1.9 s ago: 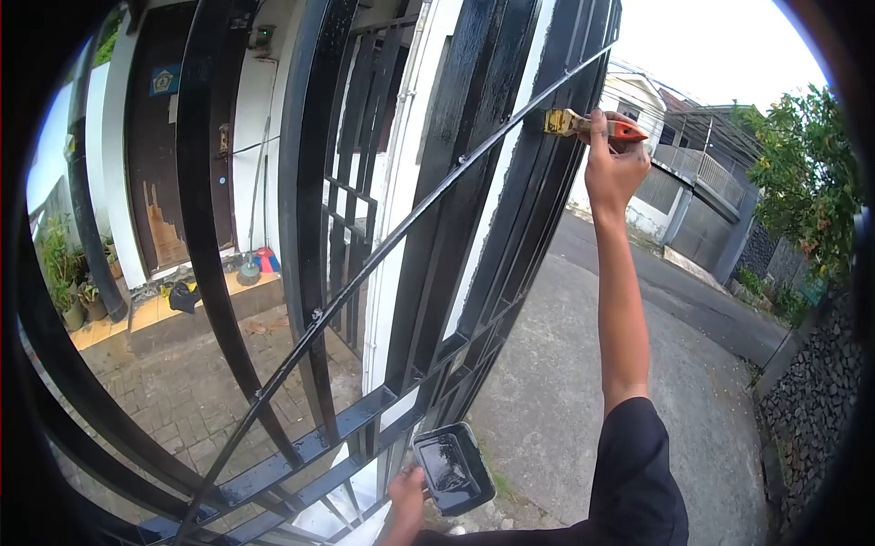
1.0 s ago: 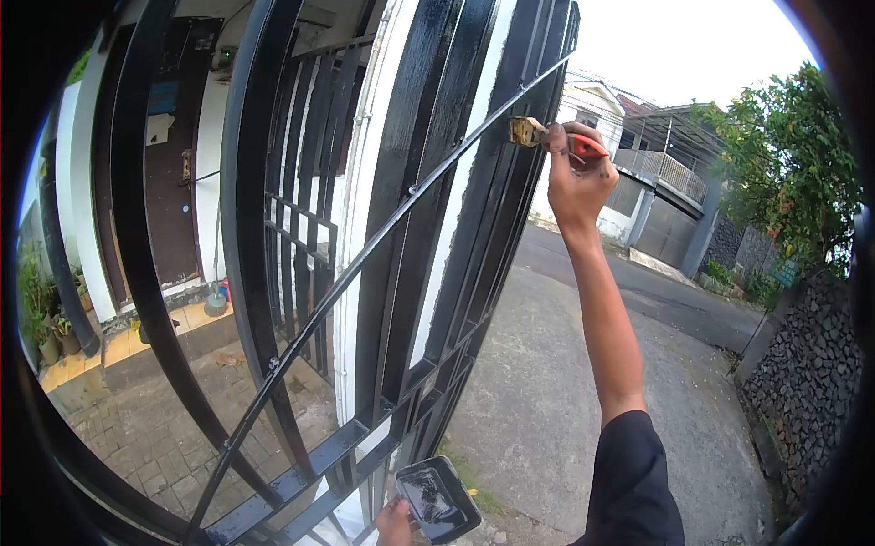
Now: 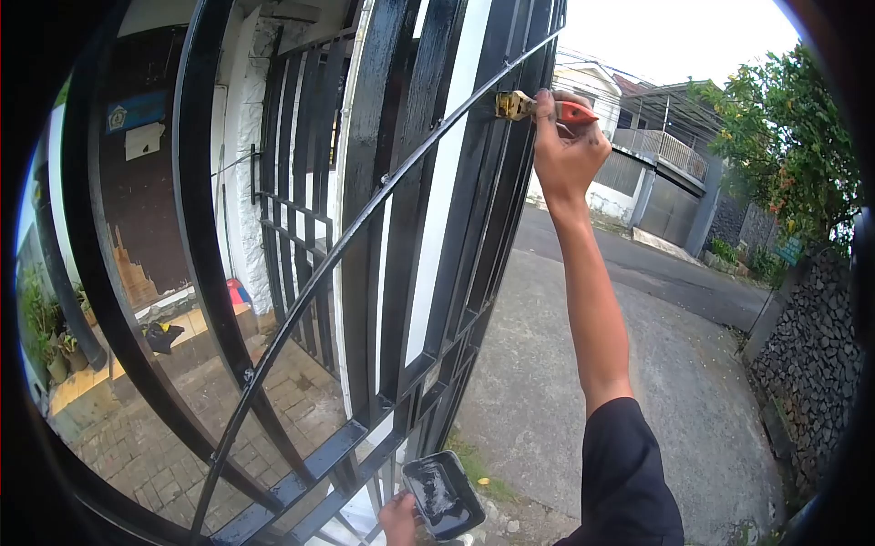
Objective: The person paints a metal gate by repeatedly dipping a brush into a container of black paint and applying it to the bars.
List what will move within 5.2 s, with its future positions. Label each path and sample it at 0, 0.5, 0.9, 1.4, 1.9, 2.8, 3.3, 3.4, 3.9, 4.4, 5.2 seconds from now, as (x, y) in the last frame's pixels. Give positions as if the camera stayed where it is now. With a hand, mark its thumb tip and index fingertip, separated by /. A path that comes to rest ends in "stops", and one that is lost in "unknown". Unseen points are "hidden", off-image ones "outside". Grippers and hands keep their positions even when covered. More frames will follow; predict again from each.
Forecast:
paintbrush with orange-tipped handle: (536, 109) (550, 113) (543, 117) (552, 100) (537, 157) (478, 179) (435, 311) (447, 243) (467, 346) (500, 498) (487, 501)
rectangular plastic container of black paint: (443, 495) (439, 494) (436, 496) (438, 499) (438, 504) (429, 509) (432, 511) (435, 512) (427, 507) (424, 491) (433, 490)
left hand: (407, 495)/(411, 495) (402, 496)/(407, 495) (399, 499)/(403, 498) (402, 505)/(406, 499) (401, 510)/(404, 505) (392, 515)/(398, 511) (396, 515)/(400, 509) (398, 515)/(402, 510) (394, 514)/(393, 505) (398, 503)/(389, 493) (408, 501)/(397, 493)
right hand: (548, 94)/(550, 100) (563, 98)/(563, 103) (552, 102)/(555, 106) (567, 90)/(571, 95) (553, 140)/(556, 144) (477, 173)/(485, 165) (440, 310)/(438, 298) (451, 247)/(451, 235) (472, 341)/(469, 334) (501, 489)/(512, 483) (484, 498)/(497, 493)

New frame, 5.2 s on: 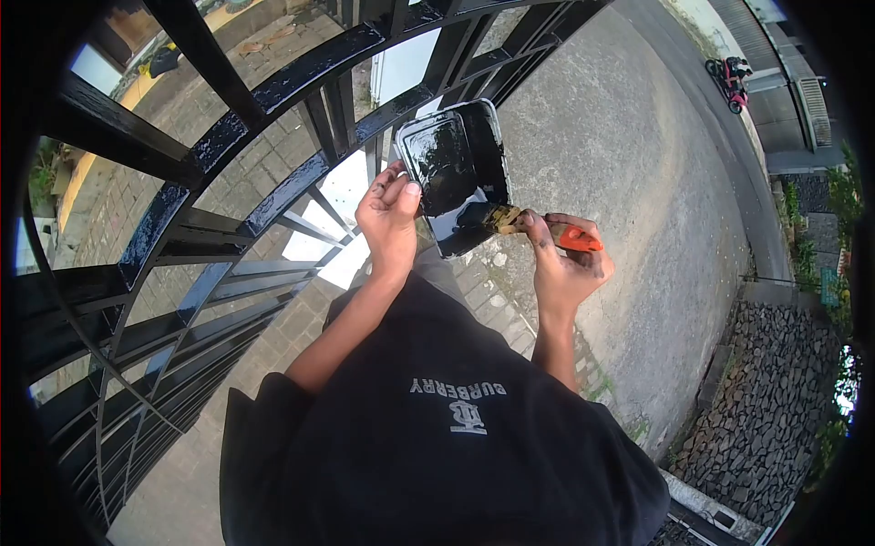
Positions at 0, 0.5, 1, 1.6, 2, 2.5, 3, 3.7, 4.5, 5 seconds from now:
paintbrush with orange-tipped handle: (530, 222) (556, 225) (531, 211) (598, 169) hidden hidden hidden hidden hidden hidden
rectangular plastic container of black paint: (455, 175) (453, 185) (459, 189) (455, 186) (450, 184) (436, 179) (444, 179) (440, 178) stops
left hand: (413, 182)/(401, 167) (412, 182)/(404, 173) (416, 184)/(411, 174) (408, 183)/(407, 171) (399, 184)/(400, 172) (389, 183)/(390, 173) (393, 180)/(392, 171) (388, 181)/(390, 168) stops
right hand: (530, 216)/(550, 217) (565, 222)/(588, 220) (528, 203)/(548, 200) (637, 171)/(649, 172) unknown

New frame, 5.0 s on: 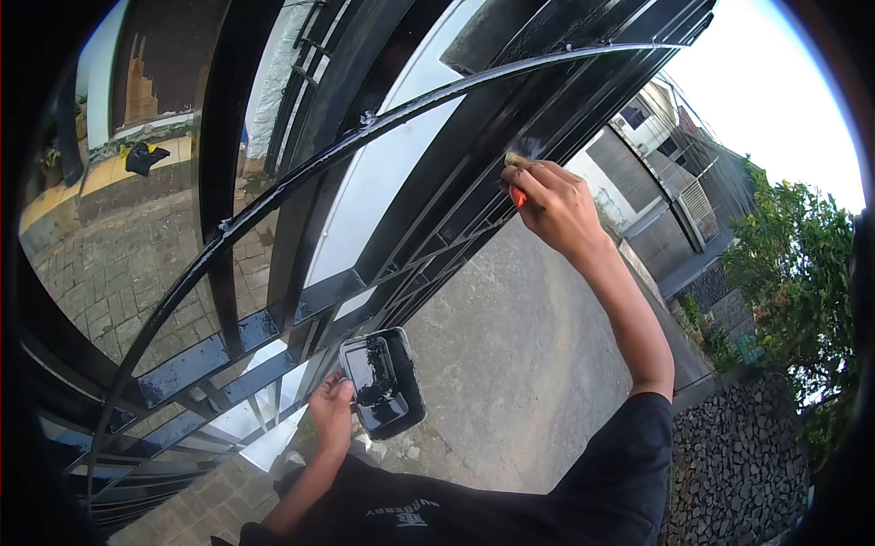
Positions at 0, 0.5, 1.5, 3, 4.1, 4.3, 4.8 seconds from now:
paintbrush with orange-tipped handle: (520, 169) (582, 99) (473, 215) (569, 192) (477, 257) (489, 241) (461, 234)
right hand: (522, 183)/(517, 169) (573, 120)/(572, 109) (469, 229)/(468, 223) (575, 200)/(580, 193) (481, 257)/(484, 252) (489, 243)/(496, 236) (453, 248)/(456, 241)

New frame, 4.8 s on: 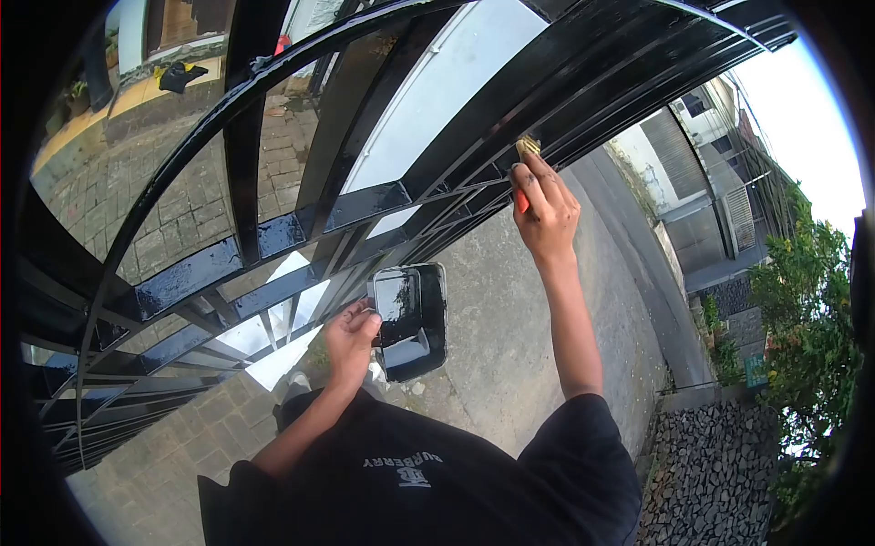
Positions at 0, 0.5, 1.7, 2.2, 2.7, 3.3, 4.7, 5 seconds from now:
paintbrush with orange-tipped handle: (526, 164) (533, 184) (548, 159) (532, 155) (530, 148) (546, 163) (584, 186) (592, 181)
right hand: (515, 178)/(520, 170) (532, 184)/(537, 177) (553, 155)/(557, 153) (535, 147)/(540, 146) (531, 142)/(538, 140) (535, 177)/(538, 173) (595, 196)/(599, 193) (593, 195)/(603, 192)

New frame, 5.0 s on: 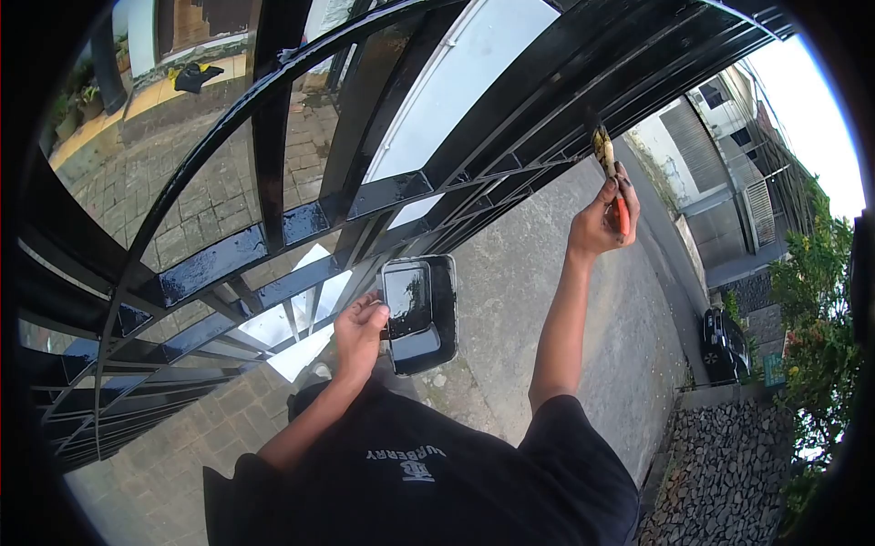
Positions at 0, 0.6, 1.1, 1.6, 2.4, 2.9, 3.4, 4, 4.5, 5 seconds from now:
paintbrush with orange-tipped handle: (610, 169) (541, 181) (552, 185) (554, 268) (567, 260) (559, 266) (473, 253) (430, 237) (441, 236) (449, 240)
rectangular plastic container of black paint: (418, 313) (400, 315) (396, 310) (404, 310) (437, 307) (427, 351) (386, 391) (383, 401) stops
left hand: (384, 308)/(375, 294) (366, 311)/(359, 301) (361, 307)/(354, 297) (367, 303)/(367, 294) (406, 321)/(410, 313) (412, 385)/(406, 368) (377, 437)/(374, 416) (376, 447)/(365, 425) (380, 445)/(359, 423) (384, 446)/(360, 425)
right hand: (611, 183)/(621, 180) (548, 187)/(553, 181) (549, 190)/(556, 181) (570, 271)/(568, 269) (586, 265)/(581, 261) (567, 250)/(558, 245) (488, 241)/(474, 246) (438, 226)/(428, 238) (451, 221)/(442, 235) (460, 231)/(448, 239)

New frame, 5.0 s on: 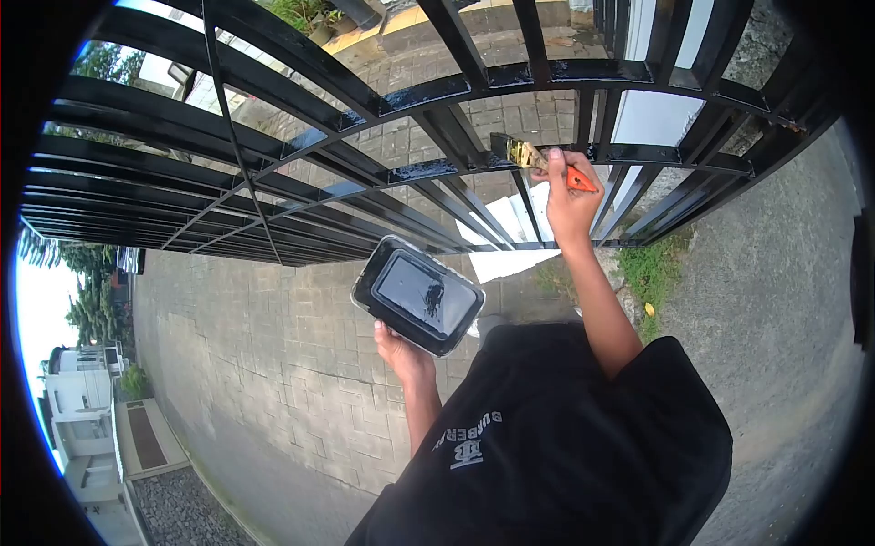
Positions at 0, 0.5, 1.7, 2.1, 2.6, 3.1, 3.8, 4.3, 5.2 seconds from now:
paintbrush with orange-tipped handle: (541, 162) (504, 235) (371, 296) (370, 293) (341, 295) (335, 297) (339, 291) (346, 284) (419, 248)
rectangular plastic container of black paint: (417, 295) (403, 274) (360, 260) (360, 264) (375, 264) (381, 262) (386, 255) (387, 249) (391, 255)
left hand: (374, 321)/(389, 301) (364, 290)/(378, 285) (334, 265)/(347, 247) (335, 268)/(348, 249) (350, 266)/(362, 249) (352, 262)/(366, 248) (351, 259)/(374, 246) (350, 254)/(375, 243) (352, 253)/(370, 251)
right hand: (553, 153)/(547, 163) (549, 226)/(537, 229) (367, 292)/(375, 293) (367, 288)/(375, 290) (344, 295)/(341, 295) (338, 299)/(333, 299) (338, 300)/(339, 297) (344, 288)/(345, 285) (421, 258)/(415, 260)

